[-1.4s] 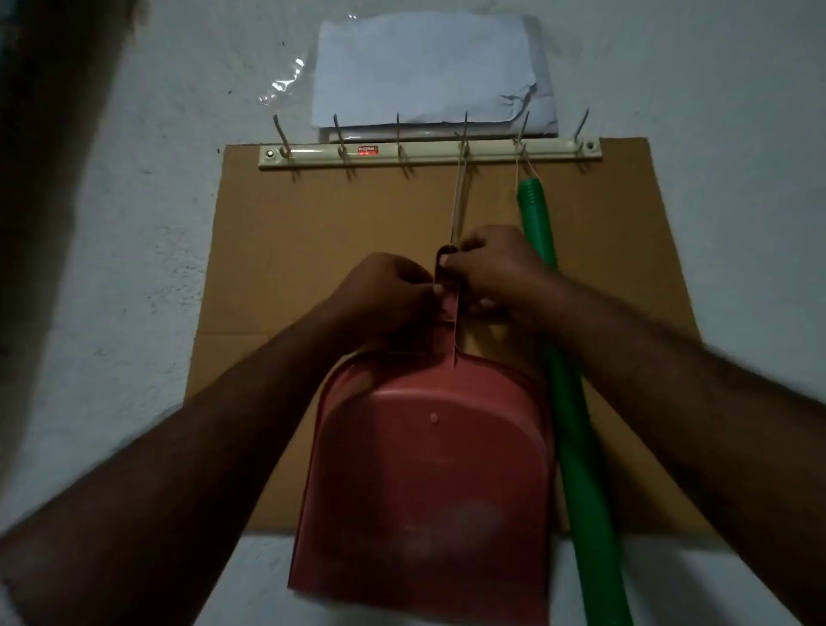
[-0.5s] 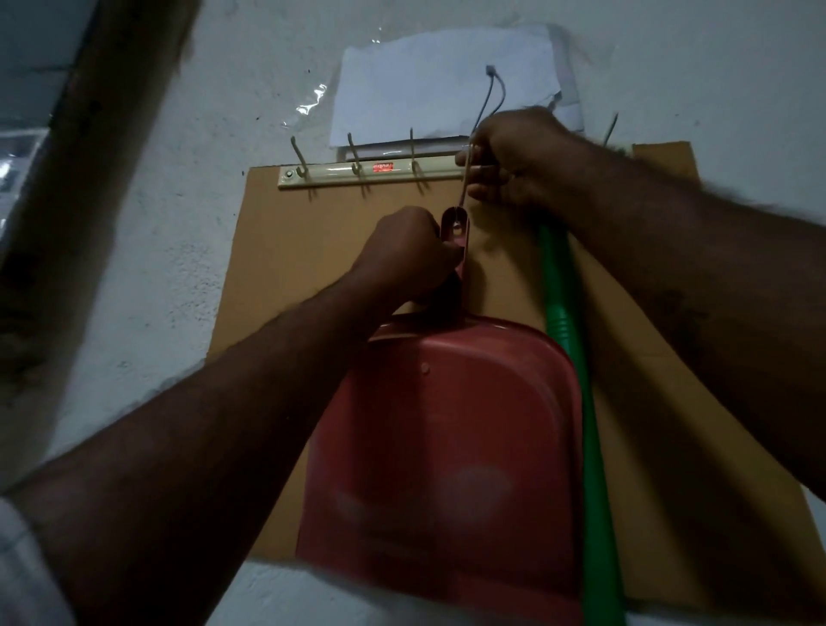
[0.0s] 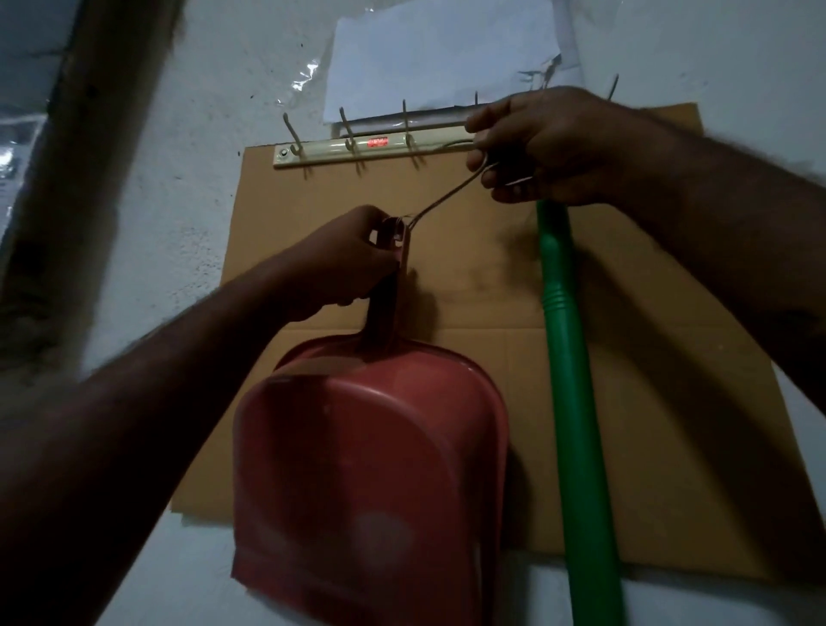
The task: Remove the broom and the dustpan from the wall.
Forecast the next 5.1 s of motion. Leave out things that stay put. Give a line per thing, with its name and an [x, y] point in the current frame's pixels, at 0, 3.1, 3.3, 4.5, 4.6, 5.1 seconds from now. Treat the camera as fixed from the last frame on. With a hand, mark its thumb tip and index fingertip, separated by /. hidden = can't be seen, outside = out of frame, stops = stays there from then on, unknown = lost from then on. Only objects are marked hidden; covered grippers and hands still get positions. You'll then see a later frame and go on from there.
right hand: [483, 139]/[468, 128] [349, 573]/[400, 467] unknown

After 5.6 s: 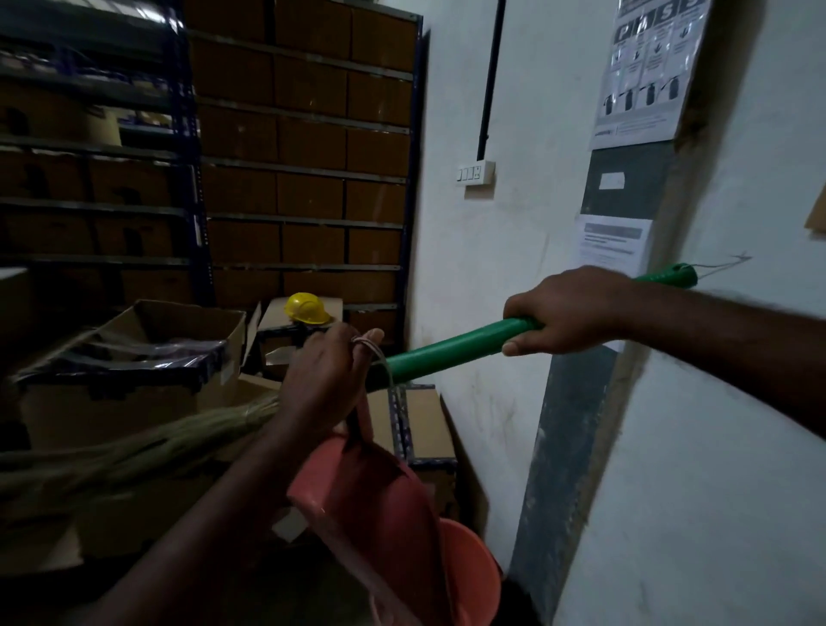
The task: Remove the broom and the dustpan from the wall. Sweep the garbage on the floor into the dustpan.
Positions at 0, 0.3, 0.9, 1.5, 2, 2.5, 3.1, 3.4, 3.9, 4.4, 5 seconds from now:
pink plastic dustpan: [374, 523] [301, 531] outside outside outside outside outside outside outside outside outside
grass broom with green handle: [407, 367] [350, 418] outside outside outside outside outside outside outside outside outside
left hand: [375, 332]/[360, 346] [326, 401]/[308, 391] outside outside outside outside outside outside unknown
right hand: [499, 346]/[516, 327] [470, 415]/[498, 411] outside outside outside outside outside outside outside outside outside

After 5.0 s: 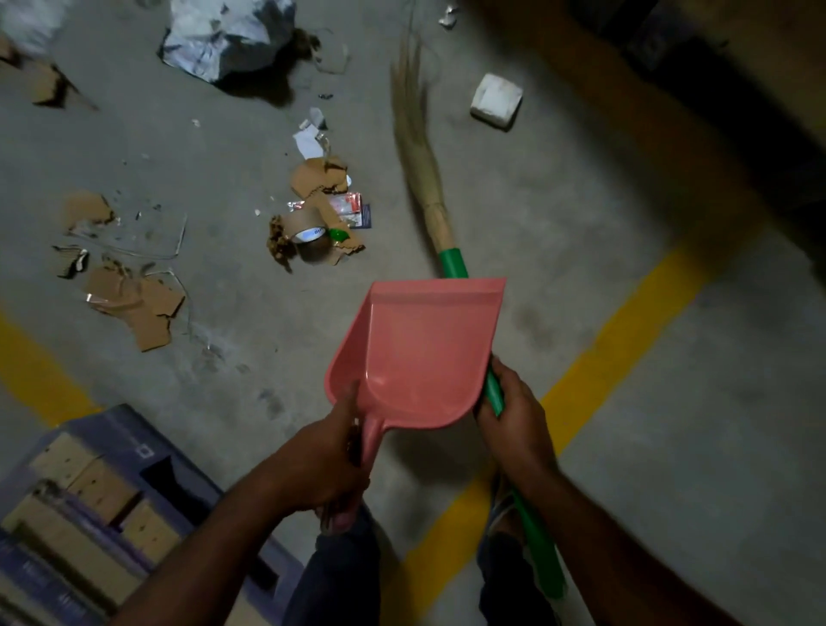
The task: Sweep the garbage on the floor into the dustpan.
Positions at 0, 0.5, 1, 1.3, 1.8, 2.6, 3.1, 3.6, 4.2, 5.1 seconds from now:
pink plastic dustpan: [416, 352] [411, 324] [406, 327] [381, 280] [319, 323] [265, 341] [190, 390] [167, 424] [178, 407] [197, 394]
grass broom with green handle: [453, 265] [448, 234] [420, 231] [427, 197] [531, 207] [425, 298] [274, 294] [306, 373] [209, 251] [280, 204]
small white block: [496, 99] [496, 99] [496, 99] [496, 99] [496, 99] [496, 99] [496, 99] [496, 99] [496, 99] [182, 90]
brown tape roll: [305, 228] [305, 228] [305, 228] [305, 228] [305, 228] [305, 228] [241, 253] [248, 244] [256, 234] [208, 109]
crumpled brown paper scrap: [280, 241] [280, 241] [280, 241] [280, 241] [280, 241] [280, 241] hidden hidden [227, 265] [202, 185]
torn cardboard piece: [137, 303] [137, 303] [137, 303] [137, 303] [137, 303] [137, 303] [137, 303] [137, 303] [118, 161] hidden
left hand: [364, 471]/[362, 369] [363, 445]/[365, 433] [355, 443]/[341, 428] [336, 398]/[326, 359] [304, 430]/[281, 407] [286, 435]/[258, 426] [232, 472]/[200, 474] [219, 503]/[186, 507] [220, 484]/[192, 483] [236, 478]/[208, 475]
right hand: [480, 400]/[492, 360] [470, 383]/[484, 344] [455, 388]/[468, 354] [464, 379]/[479, 341] [531, 284]/[554, 261] [442, 392]/[457, 362] [328, 385]/[333, 349] [373, 381]/[352, 361] [304, 288]/[294, 260] [379, 241]/[369, 213]

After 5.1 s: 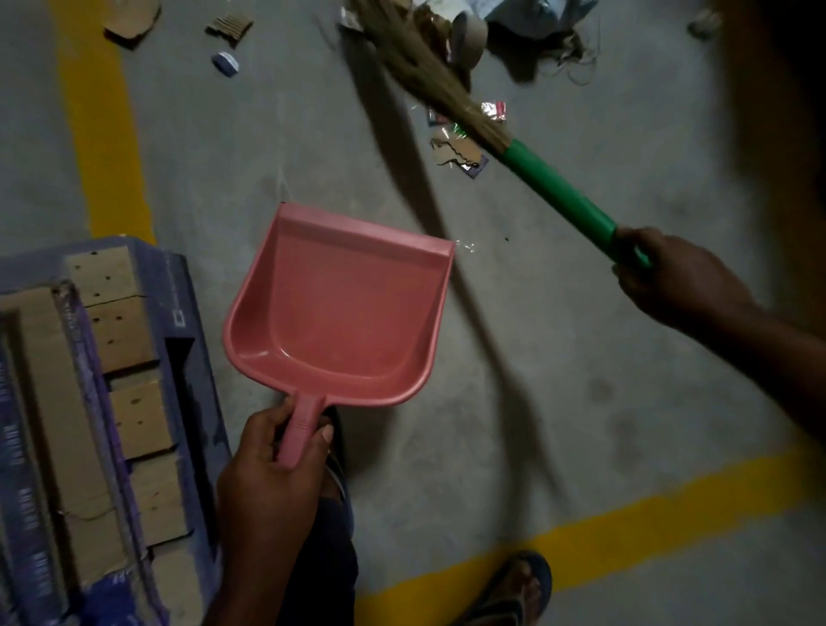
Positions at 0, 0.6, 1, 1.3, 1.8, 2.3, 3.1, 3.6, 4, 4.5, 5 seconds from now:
pink plastic dustpan: [342, 306] [400, 333] [423, 336] [444, 335] [443, 287] outside outside outside outside outside outside
grass broom with green handle: [532, 168] [590, 279] [555, 299] [604, 247] [534, 333] [717, 9] outside outside outside outside outside
small white block: [445, 8] [429, 30] stops
brown tape roll: [467, 39] [477, 53] stops
large crumpled white paper: [539, 14] [539, 14] [539, 14] [539, 14] [539, 14] [539, 14] outside outside stops
crumpled brown paper scrap: [389, 106] [410, 49] stops
flat cardboard scrap: [132, 18] [132, 18] [132, 18] [132, 18] [132, 18] [132, 18] [132, 18] [132, 18] [132, 18] outside outside
left hand: [330, 429]/[301, 405] [376, 449]/[352, 422] [398, 455]/[371, 424] [414, 452]/[392, 424] [400, 427]/[380, 377] outside outside outside outside outside outside
right hand: [616, 269]/[619, 235] [698, 364]/[689, 331] [655, 379]/[648, 346] [654, 373]/[667, 339] [509, 458]/[527, 436] [628, 202]/[657, 194] [818, 25]/[812, 25] outside outside outside outside

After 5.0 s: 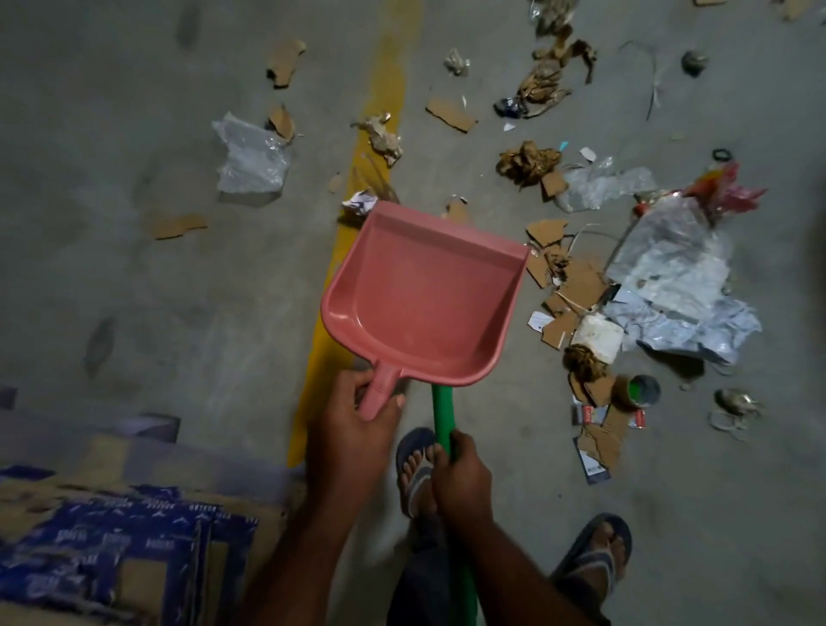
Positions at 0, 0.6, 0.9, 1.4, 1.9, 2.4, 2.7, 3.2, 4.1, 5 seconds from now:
pink plastic dustpan: [426, 294] [370, 315] [359, 388] [249, 380] [78, 311] outside outside [34, 23] outside outside
grass broom with green handle: [443, 400] [433, 444] [542, 445] [353, 474] [56, 226] [143, 233] [183, 197] [272, 100] [296, 66] [353, 200]
clear plastic bag: [252, 157] [252, 157] [252, 157] [252, 157] [252, 157] [252, 157] [252, 157] [402, 96] [425, 89] [437, 102]
small crumpled printed paper: [360, 203] [461, 150] stops
flat cardboard scrap: [458, 212] [509, 220] stops
notched cardboard scrap: [285, 63] [285, 63] [285, 63] [285, 63] [285, 63] [285, 63] [285, 63] [285, 63] [417, 30] [462, 46]
left hand: [402, 400]/[381, 388] [349, 425]/[322, 410] [349, 510]/[318, 499] [255, 522]/[213, 521] [111, 405]/[76, 411] [16, 315]/outside [5, 260]/outside [52, 99]/[22, 99] [85, 37]/[64, 22] [142, 58]/[123, 43]
right hand: [439, 451]/[443, 439] [455, 520]/[462, 507] [559, 550]/[565, 527] [392, 558]/[391, 506] [207, 349]/[224, 345] [151, 328]/[183, 309] [189, 245]/[209, 241] [238, 155]/[276, 178] [269, 105]/[292, 114] [332, 265]/[356, 260]

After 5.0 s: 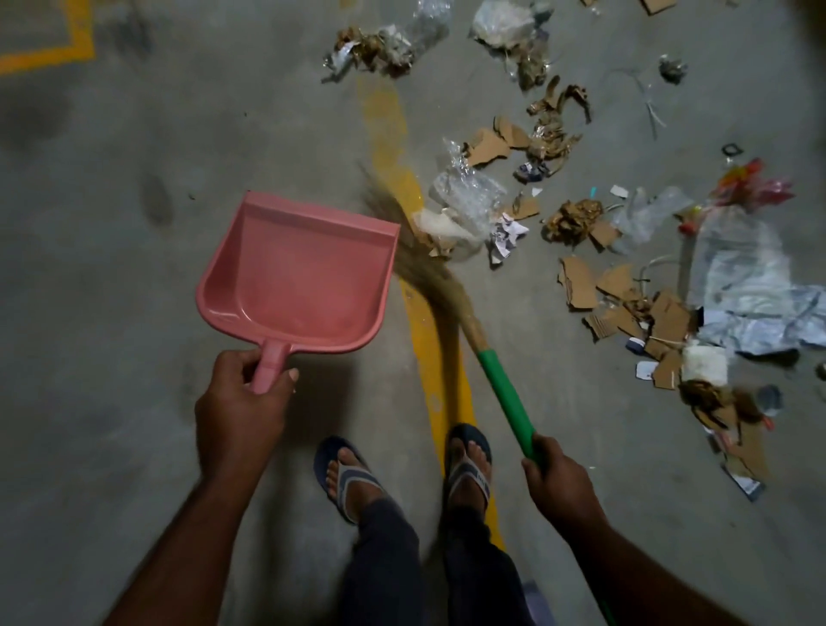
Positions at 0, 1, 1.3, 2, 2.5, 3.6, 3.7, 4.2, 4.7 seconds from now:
pink plastic dustpan: [301, 275] [421, 207] [472, 87] hidden hidden hidden hidden outside outside
grass broom with green handle: [494, 370] [558, 362] [604, 331] outside outside outside outside outside outside
clear plastic bag: [467, 196] [512, 172] stops
crumpled paper and plastic wad: [374, 52] [374, 52] [374, 52] [374, 52] [374, 52] [374, 52] [374, 52] [374, 52] [496, 51]
left hand: [293, 370]/[266, 365] [388, 321]/[361, 308] [417, 271]/[372, 251] unknown
right hand: [525, 461]/[535, 438] [594, 449]/[599, 428] [632, 436]/[637, 412] outside outside/[808, 259] outside outside outside outside

